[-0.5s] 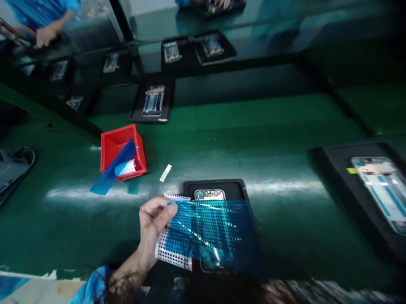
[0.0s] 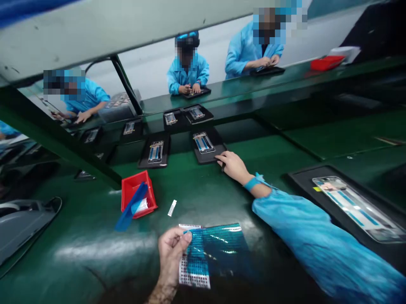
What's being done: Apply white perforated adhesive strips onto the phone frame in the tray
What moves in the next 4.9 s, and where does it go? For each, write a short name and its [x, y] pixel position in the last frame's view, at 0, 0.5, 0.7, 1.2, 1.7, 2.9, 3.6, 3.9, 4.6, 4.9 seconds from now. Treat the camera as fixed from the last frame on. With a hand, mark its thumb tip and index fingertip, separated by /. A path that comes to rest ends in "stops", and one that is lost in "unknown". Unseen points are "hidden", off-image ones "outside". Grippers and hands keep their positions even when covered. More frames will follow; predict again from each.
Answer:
white perforated adhesive sheet: [193, 260] [203, 266] [208, 269] [210, 267] [206, 244] [213, 238] [216, 237] [217, 234] [219, 241] [219, 242]
blue translucent film sheet: [219, 252] [228, 258] [233, 261] [230, 257] [231, 257] [227, 254] [224, 255] [224, 253] [220, 260] [220, 258]
black tweezers: [220, 160] [370, 186] [353, 213] [304, 253] [272, 244] [262, 244] [262, 253] [253, 255] [253, 266] [250, 251]
black tray with phone frame: [346, 209] [347, 203] [317, 222] [233, 260] stops
right hand: [219, 162]/[217, 156] [355, 183]/[350, 176] [339, 211]/[335, 204] [275, 245]/[262, 231] [253, 249]/[244, 240] [241, 246]/[235, 232] [243, 259]/[235, 248] [234, 257]/[227, 245] [237, 262]/[230, 255] [238, 248]/[227, 232]

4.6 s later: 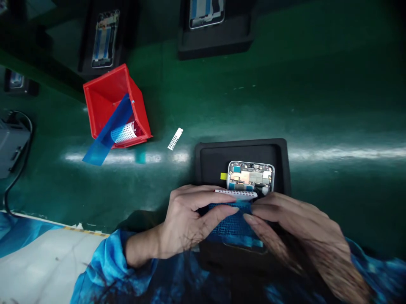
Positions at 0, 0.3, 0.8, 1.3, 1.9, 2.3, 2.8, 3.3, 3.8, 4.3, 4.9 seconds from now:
white perforated adhesive sheet: [236, 198] [238, 202] [288, 188] [270, 204] [262, 205] [260, 205] [273, 219] [286, 234] [280, 234] [277, 232] [274, 233]
blue translucent film sheet: [232, 223] [235, 226] [252, 243] [252, 245] [252, 245] [252, 245] [252, 245] hidden hidden hidden hidden
black tweezers: [295, 249] [309, 240] outside [385, 241] [357, 247] [356, 241] [361, 244] [377, 254] [361, 247] [376, 252] [386, 255]
left hand: [234, 214]/[240, 201] [233, 215]/[241, 206] [258, 248]/[269, 230] [249, 194]/[248, 176] [245, 190]/[248, 176] [254, 200]/[268, 185] [250, 205]/[264, 195] [260, 215]/[273, 199] [247, 212]/[269, 206] [245, 211]/[266, 205] [255, 212]/[260, 204]
right hand: [256, 224]/[253, 220] [268, 213]/[266, 198] [333, 189]/[357, 173] [301, 197]/[304, 183] [277, 202]/[279, 181] [280, 205]/[279, 184] [281, 212]/[281, 194] [295, 210]/[287, 201] [288, 214]/[280, 208] [292, 216]/[290, 208] [289, 214]/[293, 209]

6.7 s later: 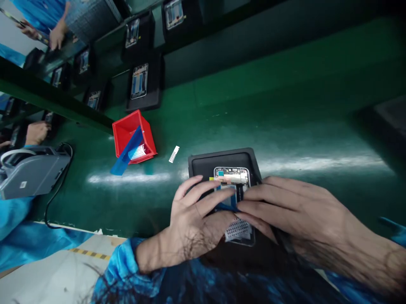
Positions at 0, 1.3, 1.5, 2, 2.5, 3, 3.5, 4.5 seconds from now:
white perforated adhesive sheet: [239, 228] [225, 212] [227, 212] [227, 212] [231, 215] stops
blue translucent film sheet: [225, 199] [218, 190] [219, 191] [220, 191] [224, 195] stops
black tweezers: [285, 241] [274, 198] [272, 192] [277, 196] [291, 163] [290, 165] [287, 171] [283, 191]
left hand: [229, 221]/[234, 217] [216, 199]/[221, 196] [216, 200]/[220, 196] [217, 200]/[221, 195] [221, 204]/[225, 199] stops

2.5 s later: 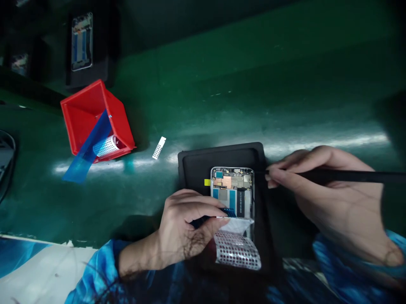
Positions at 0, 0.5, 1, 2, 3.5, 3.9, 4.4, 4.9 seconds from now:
black tweezers: [330, 176] [326, 178] [321, 186] [317, 219] [299, 215] [300, 211] [324, 177] [323, 176]
right hand: [276, 177]/[295, 178] [266, 174]/[282, 176] [264, 179]/[276, 181] [283, 208]/[309, 212] [260, 222]/[274, 222] [261, 220]/[279, 219] [277, 184]/[293, 184] [272, 183]/[286, 182]

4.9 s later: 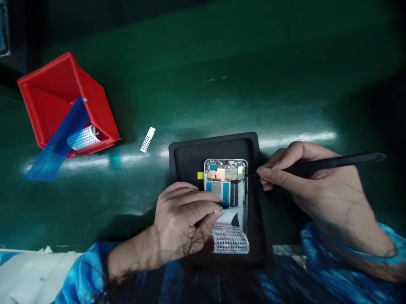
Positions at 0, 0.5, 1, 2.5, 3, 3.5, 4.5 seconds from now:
white perforated adhesive sheet: [230, 233] [230, 233] [231, 233] [231, 232] [231, 239] [186, 243] [219, 270]
blue translucent film sheet: hidden hidden hidden hidden [222, 208] [180, 194] [207, 230]
black tweezers: [317, 165] [318, 164] [321, 163] [320, 163] [359, 171] hidden hidden
black tray with phone frame: [219, 198] [219, 198] [219, 198] [219, 198] [219, 198] [235, 172] hidden
left hand: [216, 215]/[225, 212] [216, 215]/[225, 212] [216, 214]/[225, 212] [216, 214]/[225, 212] [218, 217]/[226, 213] [173, 207]/[172, 202] [211, 244]/[211, 236]
right hand: [265, 174]/[279, 173] [265, 174]/[280, 173] [266, 173]/[282, 174] [265, 173]/[280, 173] [302, 171]/[312, 168] [272, 241]/[254, 226] outside

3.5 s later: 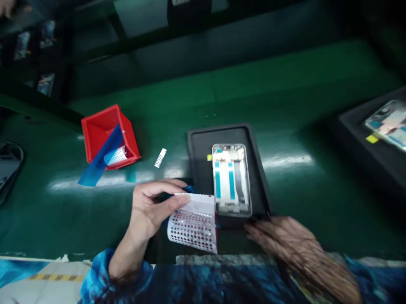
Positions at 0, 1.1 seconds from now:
white perforated adhesive sheet: [193, 223] [218, 247]
blue translucent film sheet: [189, 190] [208, 217]
black tray with phone frame: [227, 177] [208, 27]
black tray with phone frame: [383, 139] [390, 154]
left hand: [184, 199]/[183, 196] [211, 225]/[212, 222]
right hand: [265, 238]/[249, 226] outside

